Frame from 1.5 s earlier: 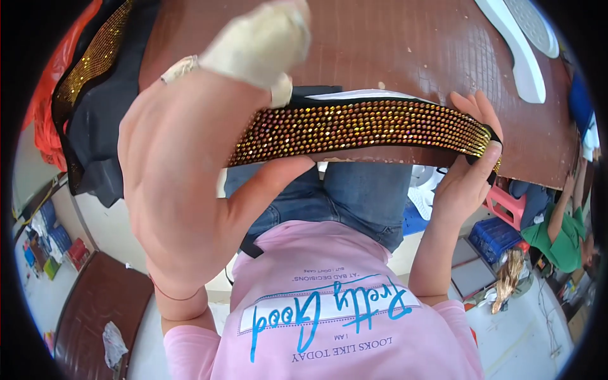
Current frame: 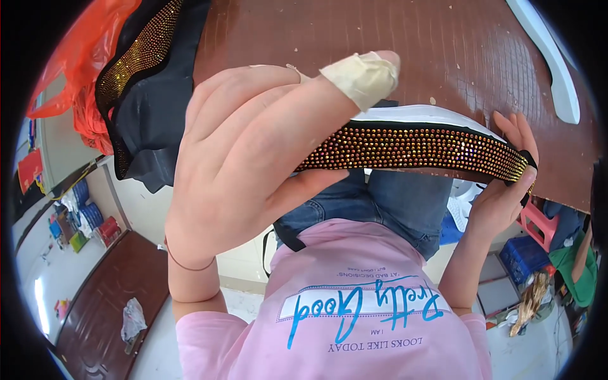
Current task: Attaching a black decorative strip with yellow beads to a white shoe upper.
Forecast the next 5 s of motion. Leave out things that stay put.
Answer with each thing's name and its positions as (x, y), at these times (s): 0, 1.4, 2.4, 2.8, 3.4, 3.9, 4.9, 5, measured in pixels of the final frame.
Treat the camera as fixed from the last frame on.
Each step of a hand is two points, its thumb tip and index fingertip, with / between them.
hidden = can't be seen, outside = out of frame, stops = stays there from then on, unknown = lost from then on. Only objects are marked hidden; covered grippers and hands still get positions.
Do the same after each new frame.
black strip with gold beads: (380, 147) hidden outside hidden hidden hidden hidden hidden
white shoe sole: (404, 114) hidden outside hidden hidden hidden hidden hidden

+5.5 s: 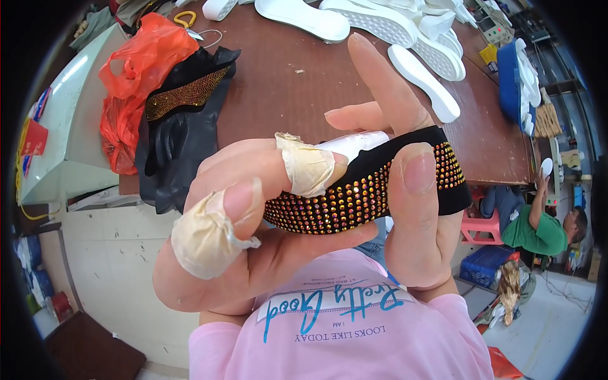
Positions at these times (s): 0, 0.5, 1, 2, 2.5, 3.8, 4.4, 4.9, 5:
black strip with gold beads: (353, 196) (366, 197) (391, 235) (377, 231) (354, 223) (317, 173) (314, 161) (314, 173) (316, 176)
white shoe sole: (353, 144) (367, 151) (380, 168) (354, 174) (363, 160) (312, 152) (297, 149) (304, 157) (306, 158)
left hand: (358, 215)/(284, 182) (373, 180)/(324, 116) (382, 229)/(332, 246) (374, 229)/(328, 252) (352, 245)/(261, 274) (322, 186)/(273, 152) (291, 185)/(268, 160) (288, 192)/(269, 165) (289, 192)/(273, 166)
right hand: (429, 159)/(347, 66) (480, 165)/(397, 45) (524, 197)/(443, 46) (435, 168)/(362, 83) (360, 166)/(325, 111) (328, 165)/(326, 94) (352, 139)/(351, 96) (361, 137)/(351, 129) (364, 137)/(350, 134)

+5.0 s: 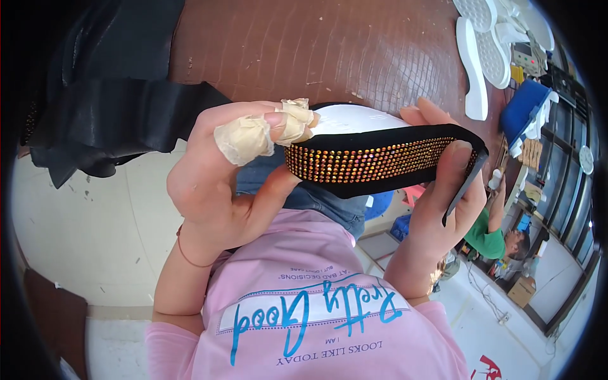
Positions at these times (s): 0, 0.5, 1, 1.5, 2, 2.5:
black strip with gold beads: (363, 163) (353, 157) (372, 182) (368, 167) (373, 155) (369, 159)
white shoe sole: (353, 120) (353, 116) (370, 128) (371, 124) (374, 116) (372, 119)
left hand: (292, 167)/(289, 122) (323, 172)/(307, 118) (299, 149)/(292, 117) (300, 154)/(295, 98) (316, 166)/(316, 104) (325, 166)/(325, 117)
right hand: (464, 143)/(426, 110) (457, 138)/(417, 97) (492, 213)/(470, 154) (453, 165)/(452, 140) (435, 152)/(442, 135) (439, 154)/(438, 137)

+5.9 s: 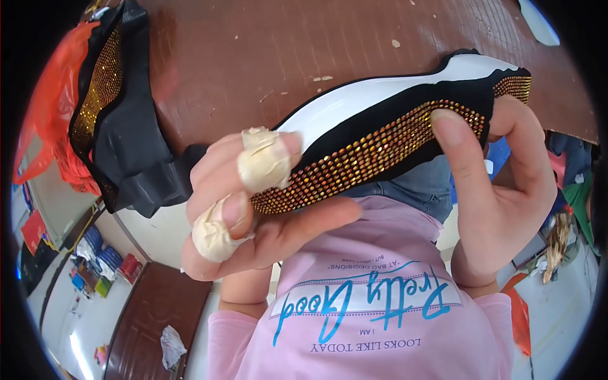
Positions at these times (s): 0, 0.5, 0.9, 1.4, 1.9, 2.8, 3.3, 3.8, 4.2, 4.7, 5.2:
black strip with gold beads: (366, 154) (357, 158) (370, 143) (361, 146) (426, 134) (443, 100) (444, 109) (435, 98) (436, 98) (433, 87) (432, 71)
white shoe sole: (361, 100) (352, 103) (359, 97) (353, 100) (411, 92) hidden hidden hidden hidden hidden hidden
left hand: (320, 192)/(223, 203) (340, 185)/(269, 207) (335, 174)/(293, 157) (311, 173)/(289, 93) (374, 194)/(304, 140) (422, 147)/(376, 88) (376, 134)/(405, 109) (397, 141)/(414, 92) (377, 116)/(409, 91) (382, 105)/(408, 88) (439, 77)/(406, 75)
right hand: (433, 135)/(459, 138) (434, 129)/(453, 131) (430, 148)/(452, 141) (412, 172)/(433, 159) (456, 148)/(478, 130) (488, 143)/(442, 100) (467, 175)/(457, 155) (458, 166)/(455, 158) (460, 167)/(453, 151) (467, 143)/(448, 130) (462, 148)/(453, 117)

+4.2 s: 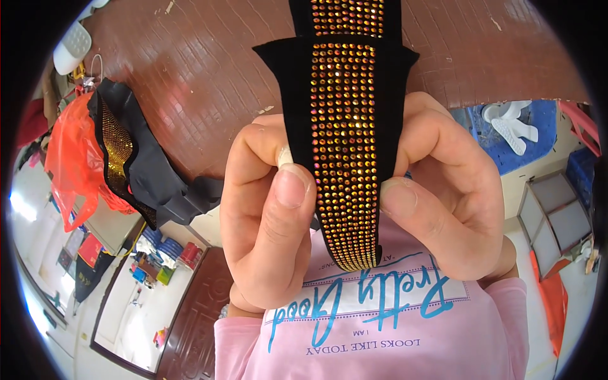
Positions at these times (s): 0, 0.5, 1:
black strip with gold beads: (344, 119) (341, 104) (341, 79)
left hand: (255, 180)/(297, 129) (262, 163)/(301, 122) (291, 123)/(286, 113)
right hand: (391, 199)/(385, 177) (394, 171)/(375, 151) (395, 173)/(375, 136)

